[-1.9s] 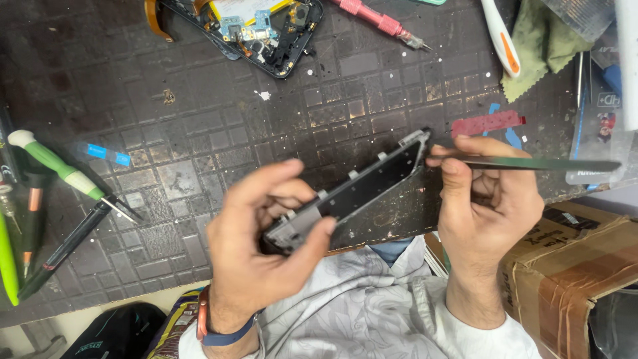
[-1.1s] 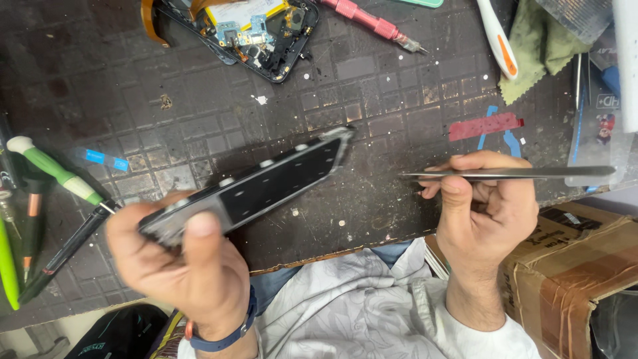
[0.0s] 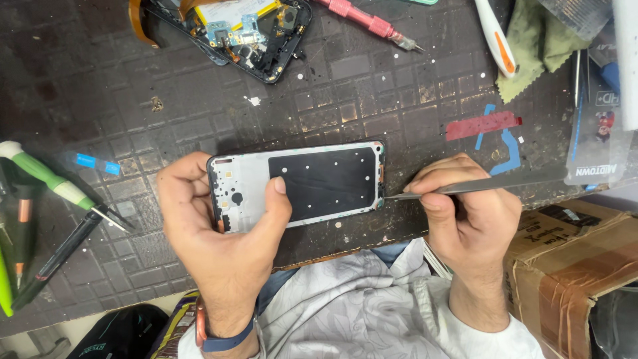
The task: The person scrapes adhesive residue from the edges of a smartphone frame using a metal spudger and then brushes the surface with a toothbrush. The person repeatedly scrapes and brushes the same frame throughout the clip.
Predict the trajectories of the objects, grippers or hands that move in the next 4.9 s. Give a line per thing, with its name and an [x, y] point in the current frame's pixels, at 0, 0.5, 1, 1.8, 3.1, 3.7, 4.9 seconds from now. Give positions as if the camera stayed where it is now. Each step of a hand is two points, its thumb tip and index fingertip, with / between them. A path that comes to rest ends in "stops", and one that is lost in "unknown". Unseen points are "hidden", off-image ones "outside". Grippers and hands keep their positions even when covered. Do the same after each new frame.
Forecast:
metal tweezers (scraping tool): [477, 185] [468, 214] [456, 200] [456, 198] [472, 217] [464, 212] [440, 206]
left hand: [280, 183]/[219, 166] [281, 180]/[224, 165] [282, 178]/[227, 157] [283, 176]/[234, 155] [282, 173]/[236, 157] [286, 176]/[238, 154] [287, 176]/[239, 151]
right hand: [422, 188]/[423, 183] [404, 200]/[412, 191] [398, 202]/[404, 198] [402, 200]/[405, 196] [400, 197]/[408, 188] [390, 222]/[396, 211] [384, 212]/[393, 205]

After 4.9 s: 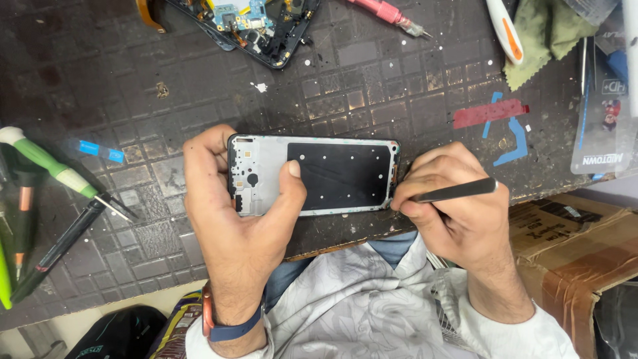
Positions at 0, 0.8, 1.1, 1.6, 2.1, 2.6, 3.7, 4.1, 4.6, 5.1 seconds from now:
metal tweezers (scraping tool): [447, 193] [509, 161] [509, 168] [498, 171] [495, 182] [493, 188] [497, 167] [494, 154] [497, 156] [481, 154]
right hand: [391, 200]/[399, 194] [441, 148]/[446, 145] [436, 151]/[444, 152] [428, 153]/[439, 155] [421, 160]/[436, 160] [421, 161]/[428, 162] [414, 156]/[424, 154] [410, 155]/[421, 154] [410, 154]/[421, 152] [404, 165]/[412, 158]

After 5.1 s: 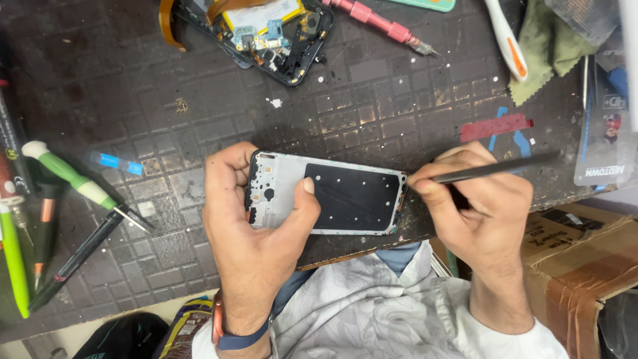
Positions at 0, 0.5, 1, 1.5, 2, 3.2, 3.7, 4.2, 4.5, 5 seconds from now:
silver and black smartphone frame: [326, 194] [322, 196] [323, 201] [324, 204] [326, 201] [328, 200] [330, 203] [333, 205] [333, 203] [342, 199]
metal tweezers (scraping tool): [483, 171] [489, 159] [422, 187] [416, 213] [407, 221] [530, 102] [521, 117] [556, 104] [537, 117] [516, 101]
left hand: [306, 182]/[264, 156] [305, 183]/[262, 157] [299, 185]/[259, 161] [300, 186]/[262, 162] [301, 184]/[262, 160] [300, 184]/[261, 160] [302, 187]/[264, 162] [305, 189]/[263, 162] [306, 189]/[265, 164] [327, 194]/[262, 156]
right hand: [410, 181]/[417, 174] [478, 173]/[465, 182] [430, 190]/[438, 172] [437, 196]/[415, 177] [431, 196]/[419, 185] [508, 111]/[525, 110] [512, 105]/[509, 106] [534, 96]/[536, 93] [510, 98]/[516, 103] [518, 114]/[499, 103]

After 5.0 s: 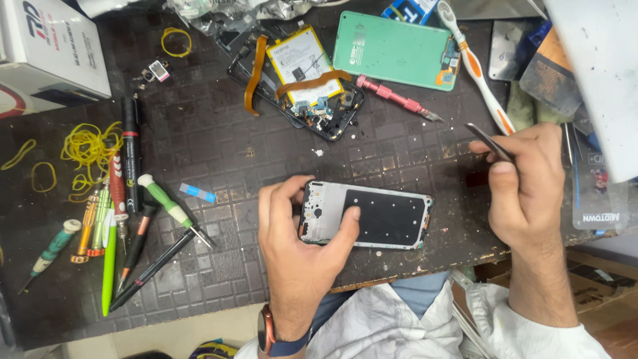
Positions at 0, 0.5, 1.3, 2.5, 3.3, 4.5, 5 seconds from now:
silver and black smartphone frame: [365, 215] [376, 209] stops
metal tweezers (scraping tool): [495, 148] [455, 165] [316, 211] [320, 212] [316, 211] [521, 180] [528, 193]
left hand: [353, 211]/[309, 179] [375, 221]/[320, 179] [314, 211]/[314, 201] [324, 215]/[320, 205] [321, 217]/[317, 204] [379, 237]/[365, 182] [382, 235]/[370, 183]
right hand: [496, 156]/[485, 150] [462, 168]/[454, 139] [366, 259]/[364, 222] [370, 254]/[368, 233] [385, 243]/[379, 227] [491, 188]/[488, 188] [486, 191]/[490, 185]

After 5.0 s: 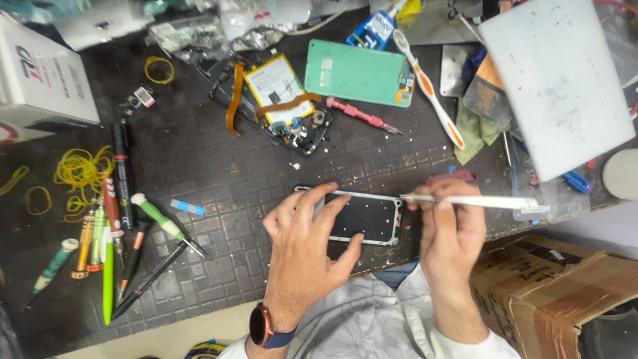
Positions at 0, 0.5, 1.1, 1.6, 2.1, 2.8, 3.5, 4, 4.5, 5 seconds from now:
silver and black smartphone frame: [349, 216] [347, 216] [350, 215] [347, 213] [348, 215] [347, 215] [347, 215] [351, 218] [354, 227] [330, 234]
metal tweezers (scraping tool): [471, 200] [446, 246] [432, 259] [312, 354] outside [297, 355] [295, 358] [505, 232] [493, 221] [497, 224]
left hand: [358, 241]/[345, 198] [359, 238]/[345, 196] [360, 236]/[346, 197] [360, 231]/[342, 196] [362, 233]/[344, 198] [361, 232]/[343, 197] [361, 229]/[342, 195] [374, 252]/[340, 190] [379, 252]/[340, 201] [348, 247]/[304, 210]
right hand: [439, 199]/[442, 195] [417, 223]/[426, 223] [414, 222]/[416, 222] [318, 349]/[314, 307] outside/[291, 319] outside/[291, 313] outside/[291, 318] [492, 236]/[477, 235] [494, 217]/[484, 209] [471, 217]/[470, 205]

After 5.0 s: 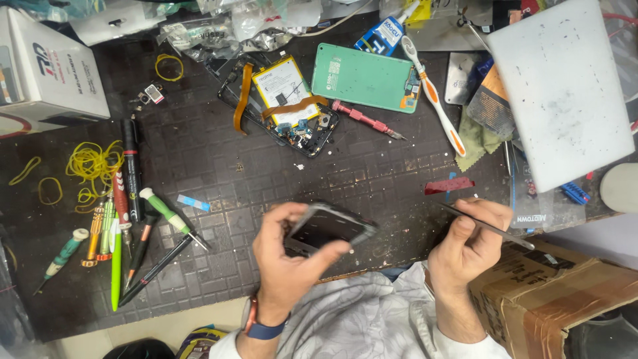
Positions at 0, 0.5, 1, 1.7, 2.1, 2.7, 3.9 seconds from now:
silver and black smartphone frame: [327, 231] [349, 232] [352, 230] [348, 228] stops
metal tweezers (scraping tool): [486, 225] [474, 217] [421, 247] [401, 267] [389, 263] [393, 263] [385, 247]
left hand: [343, 243]/[302, 207] [345, 227]/[335, 210] [352, 222]/[343, 208] [348, 219]/[335, 216] stops
right hand: [462, 219]/[462, 206] [462, 211]/[475, 211] [406, 239]/[417, 237] [386, 250]/[390, 258] [375, 253]/[379, 259] [375, 253]/[384, 257] [377, 235]/[377, 240]

